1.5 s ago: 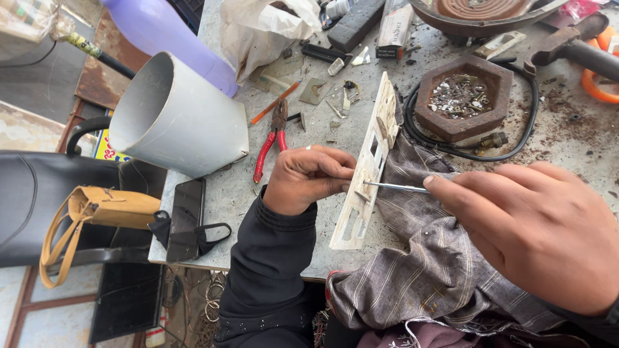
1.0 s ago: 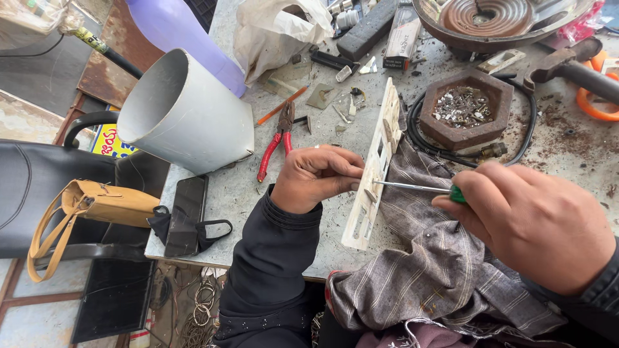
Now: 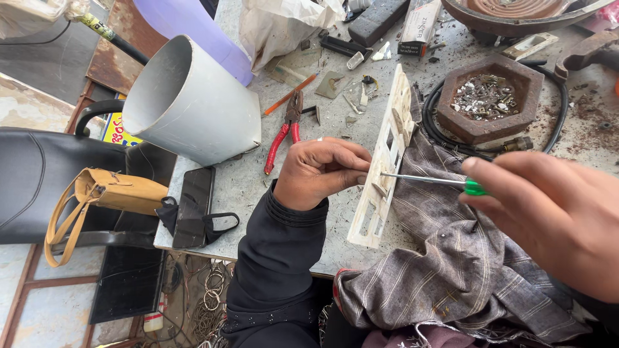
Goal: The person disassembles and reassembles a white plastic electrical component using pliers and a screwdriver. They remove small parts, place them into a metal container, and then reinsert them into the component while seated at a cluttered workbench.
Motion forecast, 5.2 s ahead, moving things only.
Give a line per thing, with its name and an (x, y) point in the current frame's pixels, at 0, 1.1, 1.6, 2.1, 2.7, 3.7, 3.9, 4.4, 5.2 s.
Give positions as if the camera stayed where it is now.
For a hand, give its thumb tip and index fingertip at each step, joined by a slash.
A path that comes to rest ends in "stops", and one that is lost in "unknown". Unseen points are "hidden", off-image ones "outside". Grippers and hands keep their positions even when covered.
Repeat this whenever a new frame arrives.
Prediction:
green-handled screwdriver: (462, 185) (465, 191) (466, 195) (465, 192) (460, 195) (466, 197) stops
right hand: (472, 208)/(467, 173) (470, 213)/(469, 171) (473, 219)/(469, 179) (470, 216)/(474, 177) (480, 221)/(468, 183) (474, 208)/(470, 192) (471, 213)/(463, 186) (478, 212)/(471, 176) (477, 221)/(480, 181)

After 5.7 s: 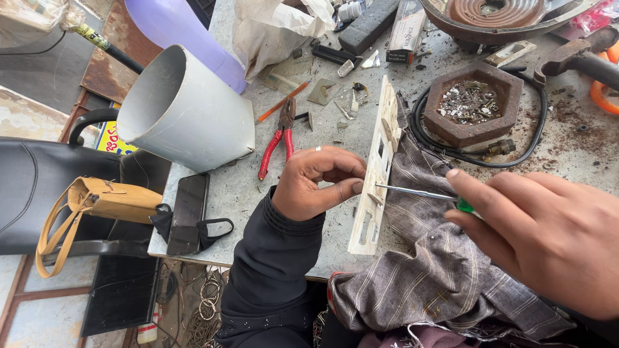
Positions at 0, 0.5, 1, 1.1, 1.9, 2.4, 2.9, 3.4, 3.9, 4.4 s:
green-handled screwdriver: (455, 200) (448, 203) (454, 197) (454, 199) (451, 202) (452, 203) (454, 201) (456, 198) (446, 195) (442, 193)
right hand: (466, 222)/(453, 178) (464, 232)/(443, 186) (458, 222)/(461, 184) (457, 221)/(463, 184) (477, 234)/(458, 194) (472, 233)/(453, 188) (463, 225)/(459, 187) (459, 222)/(455, 181) (470, 223)/(453, 183) (469, 223)/(442, 179)

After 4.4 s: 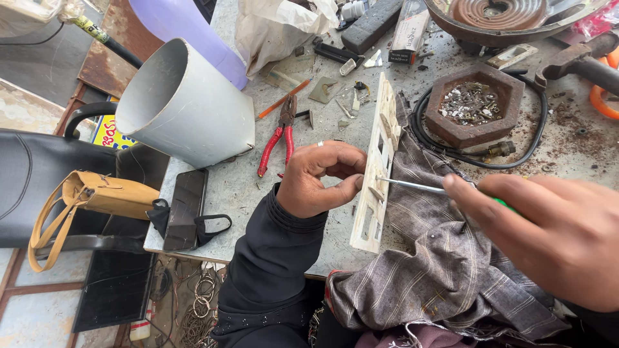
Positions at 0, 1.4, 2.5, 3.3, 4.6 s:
green-handled screwdriver: (447, 192) (441, 193) (469, 181) (467, 187) (456, 194)
right hand: (473, 222)/(447, 178) (468, 223)/(444, 185) (476, 194)/(481, 170) (475, 207)/(474, 170) (492, 210)/(467, 180)

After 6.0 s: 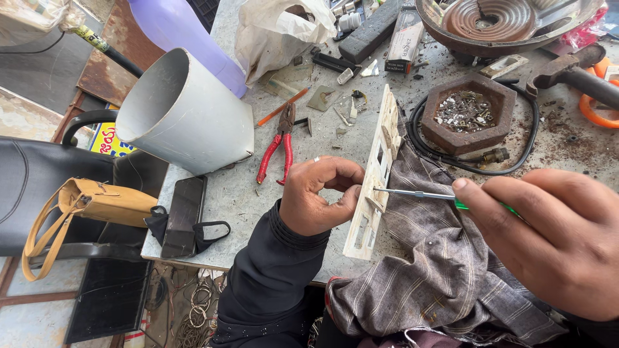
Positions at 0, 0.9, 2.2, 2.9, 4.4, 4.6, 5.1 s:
white plastic switchboard plate: (372, 173) (370, 173) (363, 172) (416, 179) (335, 127) stops
green-handled screwdriver: (454, 198) (448, 197) (460, 180) hidden (489, 209) (489, 209) (468, 196)
small white electrical switch: (376, 199) (373, 198) (360, 189) (427, 197) (432, 164) (423, 162) (367, 138)
left hand: (356, 188)/(363, 178) (354, 187)/(356, 180) (333, 155)/(353, 145) (410, 266)/(412, 174) (423, 200)/(423, 147) (415, 179)/(419, 149) (362, 132)/(377, 127)
right hand: (482, 211)/(462, 182) (466, 220)/(454, 182) (458, 198)/(469, 178) (439, 221)/(433, 169) (460, 171)/(456, 144) (455, 176)/(453, 137) (485, 212)/(491, 189)

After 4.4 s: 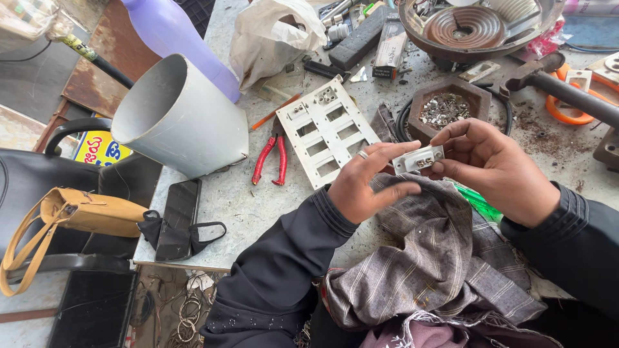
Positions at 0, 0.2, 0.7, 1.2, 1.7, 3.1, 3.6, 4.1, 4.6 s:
green-handled screwdriver: (470, 197) (470, 197) (451, 189) (421, 173) (418, 177) (423, 180) (433, 160) (443, 153) (418, 176)
small white electrical switch: (418, 159) (410, 158) (358, 139) (349, 148) (356, 150) (360, 157) (366, 158) (375, 150) (357, 150)
left hand: (412, 192)/(410, 143) (404, 174)/(407, 146) (354, 133)/(366, 129) (338, 129)/(360, 131) (341, 131)/(369, 133) (348, 161)/(375, 137) (353, 158)/(379, 128) (376, 169)/(376, 125) (354, 146)/(370, 129)
right hand: (443, 166)/(438, 142) (439, 170)/(435, 136) (467, 204)/(471, 184) (442, 185)/(437, 170) (436, 181)/(423, 176) (437, 196)/(424, 168) (449, 172)/(441, 153) (456, 164)/(449, 151) (432, 189)/(423, 166)

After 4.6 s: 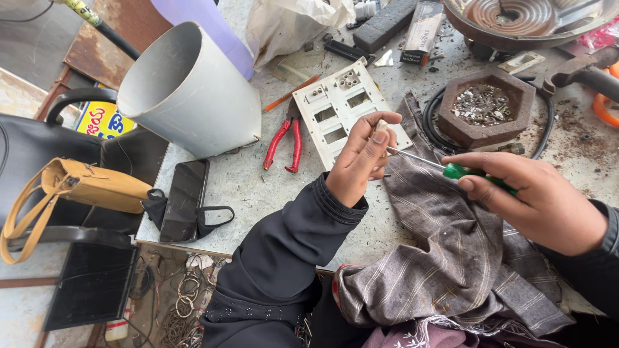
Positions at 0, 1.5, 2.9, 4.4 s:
green-handled screwdriver: (448, 170) (454, 175) (451, 176) (466, 168)
small white electrical switch: (382, 137) (389, 139) (388, 140) (395, 143)
left hand: (380, 132)/(398, 115) (381, 126)/(407, 111) (376, 127)/(404, 115) (392, 142)/(407, 114)
right hand: (461, 185)/(452, 159) (461, 196)/(449, 157) (459, 198)/(448, 162) (475, 186)/(474, 152)

